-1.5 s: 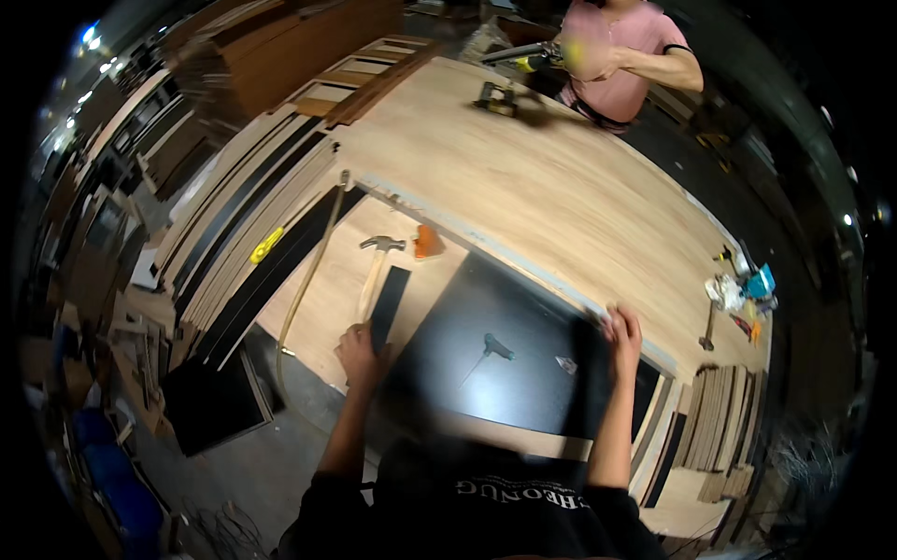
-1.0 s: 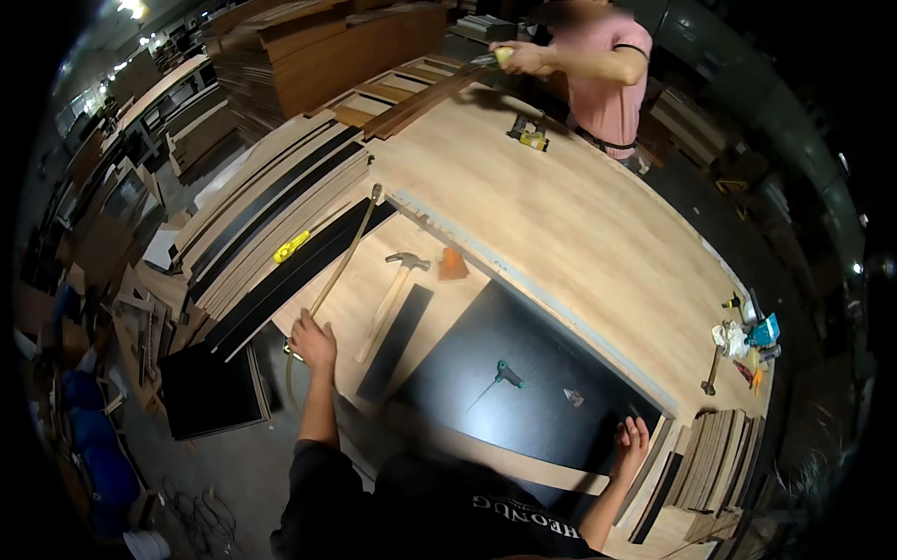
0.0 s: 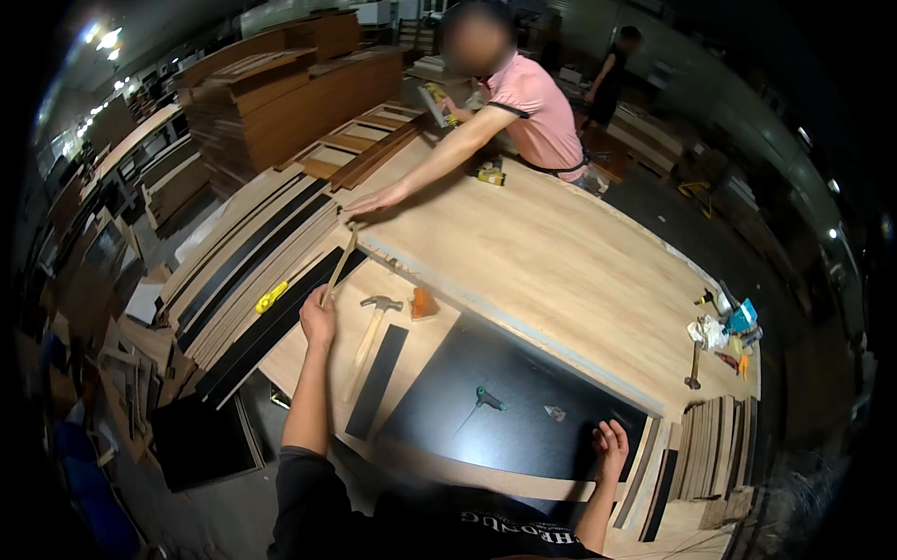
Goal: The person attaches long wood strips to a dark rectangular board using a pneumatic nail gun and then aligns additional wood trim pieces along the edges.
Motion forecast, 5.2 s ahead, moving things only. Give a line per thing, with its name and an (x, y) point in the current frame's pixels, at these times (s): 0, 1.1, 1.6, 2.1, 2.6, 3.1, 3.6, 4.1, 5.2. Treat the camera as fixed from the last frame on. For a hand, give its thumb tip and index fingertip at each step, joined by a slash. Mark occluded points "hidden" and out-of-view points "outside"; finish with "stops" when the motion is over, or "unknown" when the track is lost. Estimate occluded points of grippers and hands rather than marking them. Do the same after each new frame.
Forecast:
tan air hose: (325, 298) (447, 270) (435, 290) (468, 319) (432, 255) (492, 314) stops
small metal nose plate: (554, 412) hidden hidden (560, 419) (580, 435) (586, 440) (579, 440) (571, 437) (556, 431)
left hand: (330, 297)/(326, 286) (447, 278)/(448, 257) (390, 392)/(390, 393) (346, 420)/(348, 430) (317, 278)/(309, 268) (563, 438)/(578, 423) (564, 433)/(567, 425) (558, 426)/(560, 422) (537, 426)/(532, 431)
right hand: (609, 429)/(611, 422) (600, 452)/(605, 443) (555, 437)/(571, 424) (551, 424)/(561, 411) (584, 439)/(570, 423) (571, 452)/(588, 425) (565, 447)/(585, 433) (556, 443)/(577, 429) (565, 431)/(561, 424)

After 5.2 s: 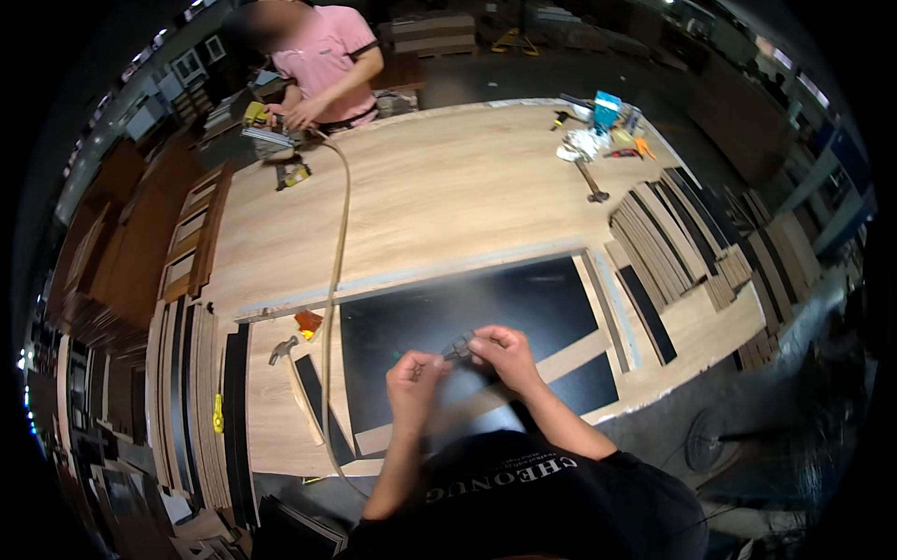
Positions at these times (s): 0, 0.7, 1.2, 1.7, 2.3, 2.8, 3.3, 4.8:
tan air hose: (331, 301) (331, 301) (331, 301) (331, 301) (331, 301) (331, 301) (443, 306) (411, 420)
yellow pneumatic nail gun: (266, 129) (266, 129) (266, 129) (266, 129) (266, 129) (266, 129) (266, 129) (315, 294)
small metal nose plate: (457, 350) (468, 370) (463, 352) (455, 275) (428, 210) (433, 219) (480, 319) (475, 332)
left hand: (438, 357)/(439, 364) (452, 383)/(455, 392) (445, 364)/(450, 376) (382, 319)/(383, 326) (382, 335)/(378, 334) (384, 327)/(378, 326) (412, 352)/(395, 321) (379, 451)/(389, 443)
right hand: (471, 341)/(467, 337) (474, 373)/(478, 378) (472, 358)/(468, 367) (460, 276)/(457, 279) (441, 215)/(440, 218) (443, 227)/(440, 229) (487, 319)/(484, 318) (408, 335)/(402, 333)

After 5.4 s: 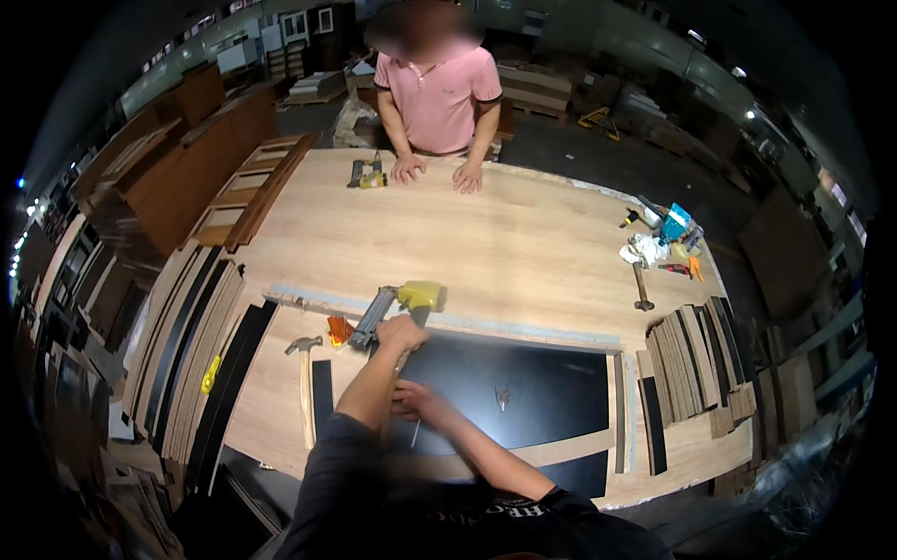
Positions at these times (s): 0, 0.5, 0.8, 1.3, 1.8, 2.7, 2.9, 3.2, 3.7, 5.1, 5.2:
tan air hose: (391, 406) (428, 424) (458, 437) (525, 461) (525, 451) (526, 441) (526, 451) (517, 453) (494, 463) (513, 453) (516, 453)
yellow pneumatic nail gun: (397, 308) (478, 376) (580, 434) (682, 396) (629, 378) (660, 378) (641, 387) (590, 401) (527, 422) (608, 401) (612, 401)
small metal nose plate: (502, 398) (502, 398) (502, 398) (502, 398) hidden hidden hidden (411, 408) (484, 389) (536, 405) (535, 404)
long tan wood strip: (505, 459) (505, 459) (505, 459) (505, 459) (505, 459) (494, 459) (480, 475) stops
left hand: (425, 338)/(407, 333) (471, 431)/(457, 404) (525, 514)/(539, 479) (481, 398)/(492, 389) (493, 408)/(495, 392) (460, 468)/(458, 463) (446, 474)/(446, 465) (411, 418)/(412, 386) (476, 407)/(505, 378) (542, 430)/(558, 381) (539, 429)/(556, 381)
right hand: (401, 395)/(395, 382) (462, 403)/(452, 402) (554, 454)/(549, 455) (660, 426)/(648, 417) (589, 411)/(603, 393) (656, 399)/(627, 379) (590, 409)/(594, 387) (534, 419)/(550, 396) (513, 427)/(512, 422) (553, 428)/(573, 400) (556, 428)/(577, 401)

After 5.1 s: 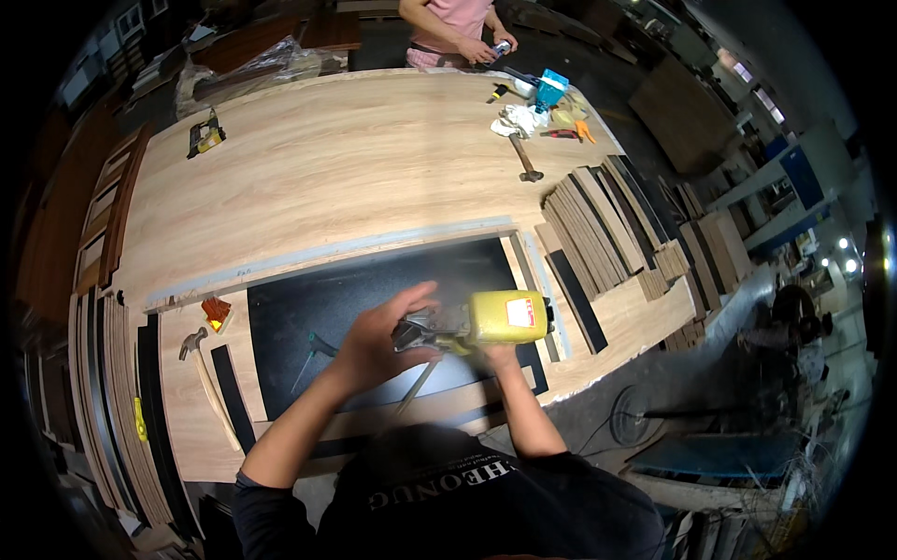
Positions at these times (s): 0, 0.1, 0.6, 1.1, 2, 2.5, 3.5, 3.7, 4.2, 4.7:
tan air hose: (415, 389) (418, 388) (421, 383) (432, 378) (425, 390) (420, 390) (420, 399) (418, 405) (426, 390) (426, 390)
yellow pneumatic nail gun: (479, 322) (483, 321) (476, 325) (446, 308) (428, 311) (429, 319) (434, 337) (436, 346) (449, 321) (455, 312)
small metal nose plate: (411, 332) (409, 330) (412, 322) (388, 314) (296, 281) (338, 321) (391, 338) (395, 346) (385, 334) (373, 329)
left hand: (436, 354)/(434, 291) (433, 354)/(432, 292) (426, 340)/(431, 304) (396, 345)/(401, 289) (278, 285)/(308, 263) (349, 334)/(343, 297) (403, 358)/(403, 320) (404, 365)/(401, 328) (398, 349)/(392, 318) (384, 347)/(378, 315)
right hand: (460, 339)/(473, 300) (463, 337)/(478, 300) (452, 340)/(467, 306) (431, 325)/(439, 295) (419, 331)/(431, 296) (421, 334)/(431, 305) (422, 346)/(430, 316) (423, 360)/(427, 327) (473, 374)/(482, 281) (401, 353)/(391, 306)

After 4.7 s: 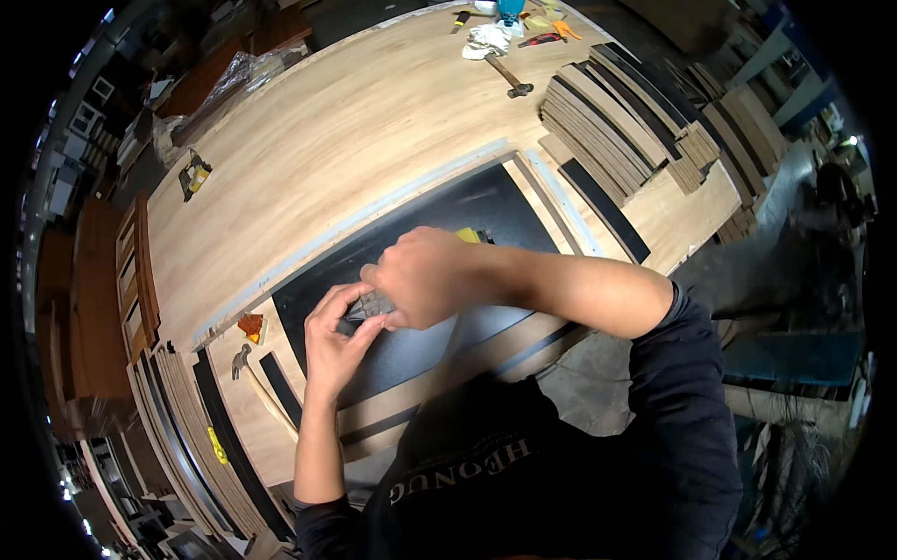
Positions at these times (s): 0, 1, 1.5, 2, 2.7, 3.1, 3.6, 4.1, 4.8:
yellow pneumatic nail gun: (448, 263) (427, 281) (416, 276) (426, 279) (433, 269) (432, 273) (460, 266) (462, 273) (459, 277)
small metal nose plate: (367, 305) (356, 323) (350, 318) (353, 329) (410, 265) (406, 267) (394, 293) (398, 305) (393, 314)
left hand: (385, 319)/(370, 289) (379, 337)/(360, 309) (360, 328)/(348, 301) (370, 328)/(360, 303) (354, 261)/(349, 251) (367, 251)/(364, 250) (370, 289)/(372, 280) (376, 310)/(385, 295) (377, 308)/(382, 295)
right hand: (401, 322)/(380, 276) (385, 331)/(377, 300) (377, 317)/(369, 293) (396, 321)/(389, 296) (448, 272)/(448, 241) (438, 278)/(437, 250) (416, 297)/(417, 276) (412, 309)/(414, 289) (411, 320)/(408, 298)

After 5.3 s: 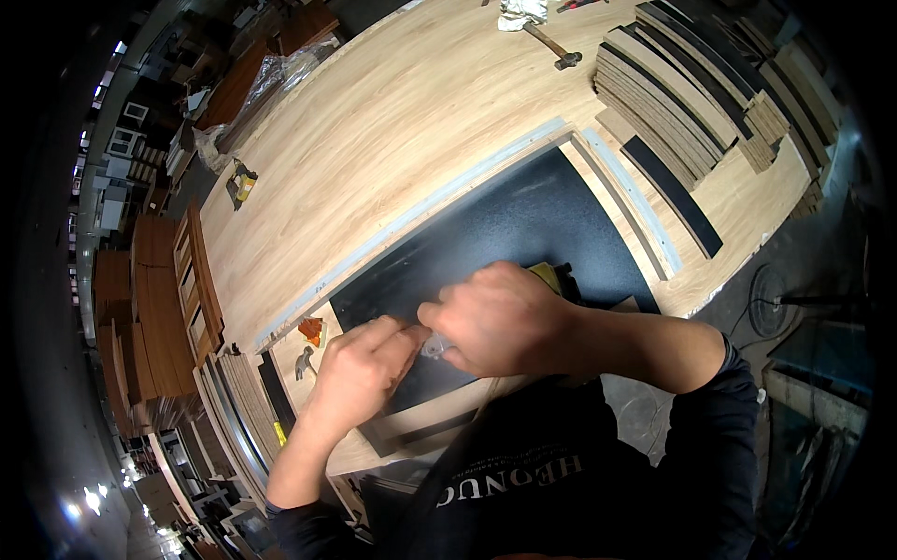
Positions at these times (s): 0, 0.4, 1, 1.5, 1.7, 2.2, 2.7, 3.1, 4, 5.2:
small metal nose plate: (436, 346) (438, 343) (436, 347) (431, 345) (435, 345) (430, 345) (430, 341) (433, 342) (454, 315) (444, 329)
left hand: (407, 354)/(421, 332) (419, 345)/(421, 334) (418, 346)/(420, 337) (416, 342)/(418, 336) (416, 343)/(417, 332) (416, 341)/(416, 334) (414, 341)/(411, 334) (417, 338)/(411, 331) (410, 262)/(406, 258) (429, 346)/(426, 339)
right hand: (444, 349)/(441, 325) (440, 348)/(440, 324) (443, 349)/(442, 325) (451, 349)/(451, 325) (454, 353)/(451, 327) (447, 348)/(445, 323) (451, 344)/(442, 322) (449, 344)/(444, 322) (490, 323)/(491, 290) (459, 336)/(457, 312)

